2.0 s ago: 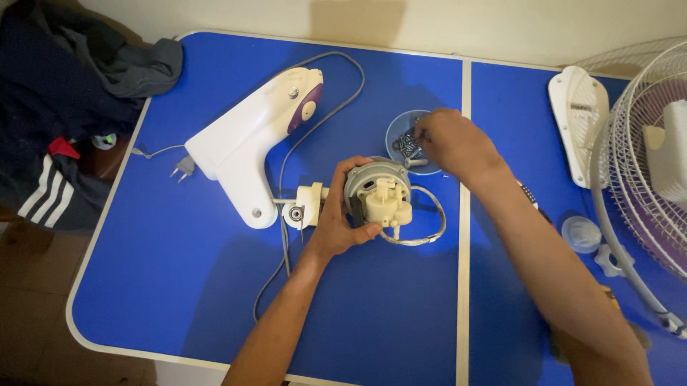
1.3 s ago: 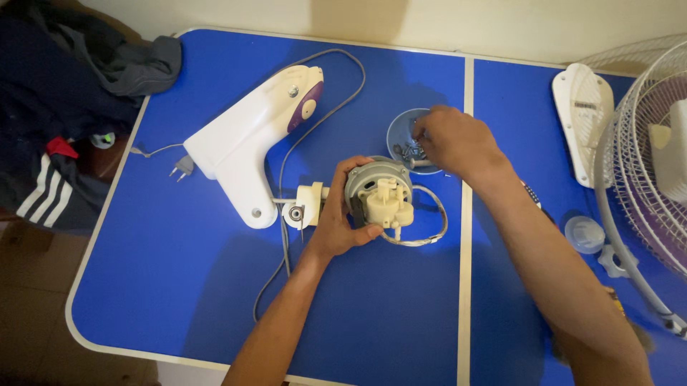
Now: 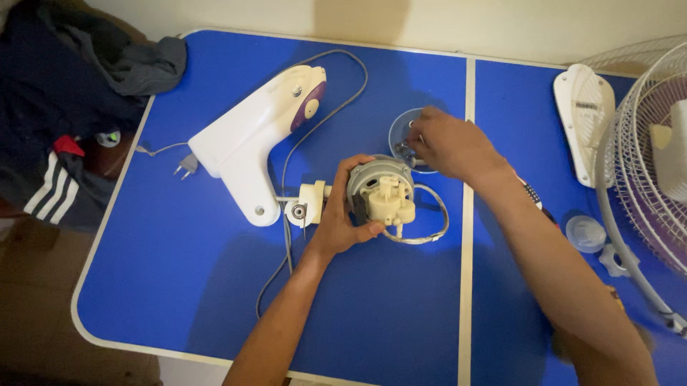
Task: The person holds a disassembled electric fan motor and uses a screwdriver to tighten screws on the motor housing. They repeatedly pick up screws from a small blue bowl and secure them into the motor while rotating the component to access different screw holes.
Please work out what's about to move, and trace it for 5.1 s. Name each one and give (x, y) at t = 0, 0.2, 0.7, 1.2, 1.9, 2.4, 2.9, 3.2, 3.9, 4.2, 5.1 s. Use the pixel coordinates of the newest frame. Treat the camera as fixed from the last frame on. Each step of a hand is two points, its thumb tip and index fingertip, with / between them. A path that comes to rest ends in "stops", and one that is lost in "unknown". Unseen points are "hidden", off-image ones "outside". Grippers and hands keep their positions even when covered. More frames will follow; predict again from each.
screwdriver with American flag handle: (528, 190) (528, 190) (528, 190) (528, 190) (528, 190) (528, 190) (528, 190) (511, 174) (527, 309) (463, 305) (459, 305)
right hand: (412, 146)/(415, 142) (422, 137)/(429, 135) (436, 225)/(441, 218) (398, 256)/(396, 242) (391, 242)/(393, 232) (390, 251)/(386, 239) (499, 198)/(531, 184) (509, 195)/(539, 185) (538, 304)/(632, 305) (475, 307)/(550, 317) (466, 304)/(540, 318)

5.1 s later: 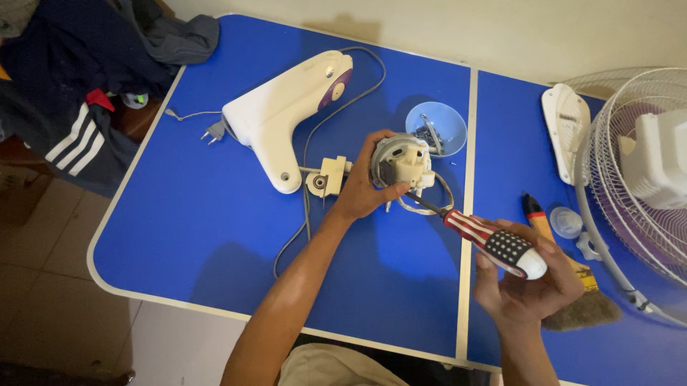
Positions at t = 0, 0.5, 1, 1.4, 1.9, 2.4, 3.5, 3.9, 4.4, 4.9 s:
screwdriver with American flag handle: (480, 235) (456, 224) (446, 229) (457, 225) (467, 226) (432, 232) (429, 237) (427, 233) (433, 235) (457, 232)
right hand: (478, 248)/(544, 244) (460, 246)/(500, 222) (440, 253)/(481, 226) (457, 235)/(492, 211) (474, 238)/(517, 200) (473, 287)/(453, 235) (444, 264)/(464, 233) (478, 254)/(432, 219) (453, 250)/(466, 215) (474, 241)/(489, 192)

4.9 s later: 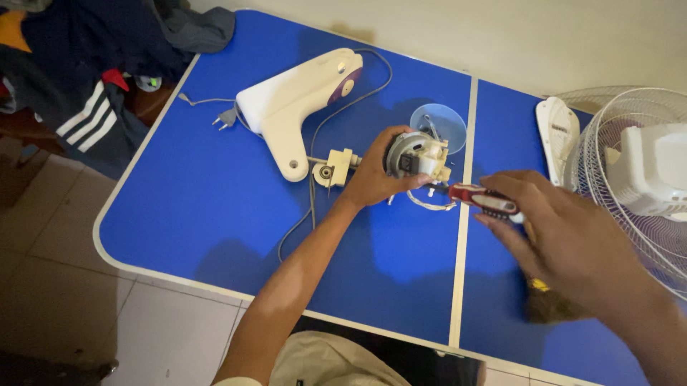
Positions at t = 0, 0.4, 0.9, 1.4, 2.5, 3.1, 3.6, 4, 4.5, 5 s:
screwdriver with American flag handle: (477, 197) (475, 205) (466, 208) (479, 204) (464, 203) (463, 208) (455, 207) (468, 206) (459, 200) (457, 200)
left hand: (425, 182)/(412, 132) (433, 182)/(418, 132) (425, 182)/(421, 134) (421, 157)/(421, 132) (423, 169)/(419, 133) stops
right hand: (480, 225)/(496, 180) (474, 226)/(509, 209) (511, 237)/(488, 201) (476, 218)/(502, 214) (503, 225)/(488, 199) (476, 235)/(461, 207) (481, 229)/(484, 213) (478, 225)/(505, 215) (473, 215)/(502, 212) (508, 216)/(487, 197)

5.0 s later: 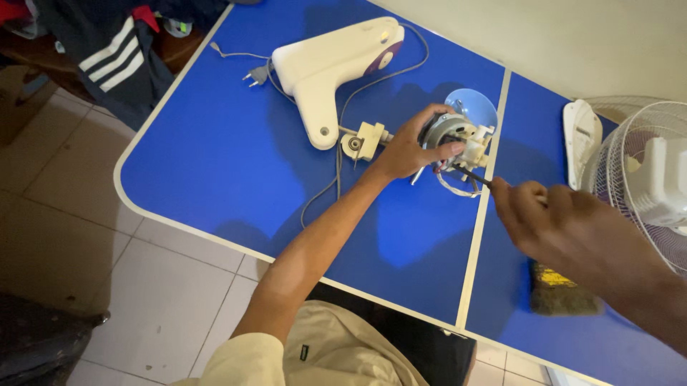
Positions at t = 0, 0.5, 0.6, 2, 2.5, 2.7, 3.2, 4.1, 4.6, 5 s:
screwdriver with American flag handle: (491, 186) (515, 194) (504, 188) (515, 199) (521, 193) (528, 200) (531, 198) (520, 197) (528, 205) (509, 195)
right hand: (542, 205)/(523, 185) (510, 213)/(524, 187) (540, 214)/(519, 188) (504, 219)/(511, 186) (508, 202)/(512, 198) (512, 211)/(512, 188) (496, 200)/(512, 200) (523, 208)/(514, 184) (494, 215)/(500, 198) (516, 217)/(489, 180)

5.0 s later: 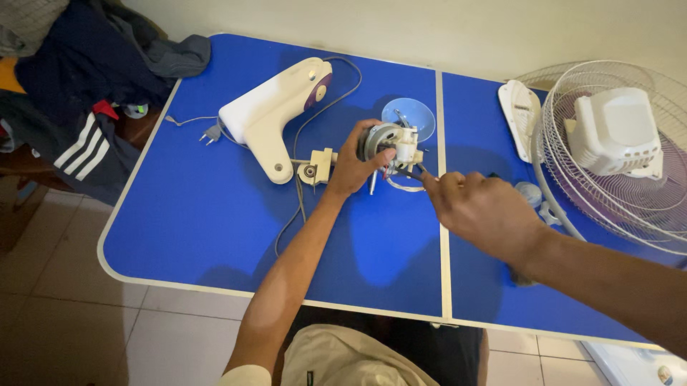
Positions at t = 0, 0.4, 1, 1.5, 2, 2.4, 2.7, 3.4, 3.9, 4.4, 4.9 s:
screwdriver with American flag handle: (424, 180) (435, 184) (475, 218) (481, 188) stops
left hand: (392, 154)/(384, 127) (390, 153)/(381, 125) (370, 152)/(370, 125) (392, 169)/(373, 126) (389, 167)/(372, 123) (388, 170)/(375, 124) (388, 170)/(375, 126) (388, 167)/(375, 125) (389, 168)/(377, 127) (390, 168)/(378, 127) (392, 177)/(375, 119)
right hand: (458, 198)/(427, 171) (437, 205)/(430, 174) (464, 215)/(470, 223) (453, 206)/(473, 207) (422, 188)/(419, 184) (416, 158)/(417, 151) (417, 157)/(418, 146) (417, 153)/(413, 145) (414, 150)/(410, 141) (412, 149)/(407, 145) (407, 144)/(399, 132)

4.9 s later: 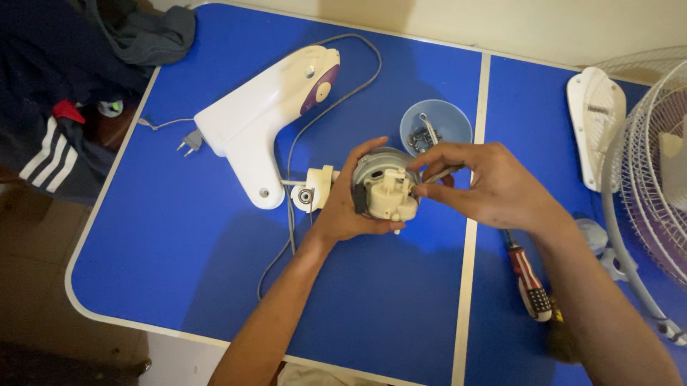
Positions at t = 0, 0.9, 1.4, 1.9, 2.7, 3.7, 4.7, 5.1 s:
left hand: (398, 228)/(384, 140) (392, 226)/(385, 145) (393, 225)/(385, 145) (391, 226)/(384, 145) (390, 220)/(384, 146) (394, 219)/(387, 142) (413, 186)/(410, 155) (426, 191)/(411, 159)
right hand: (421, 191)/(412, 169) (421, 192)/(409, 167) (420, 193)/(417, 182) (419, 194)/(417, 183) (421, 184)/(458, 174) (425, 192)/(427, 182) (425, 189)/(434, 180) (426, 189)/(438, 181)

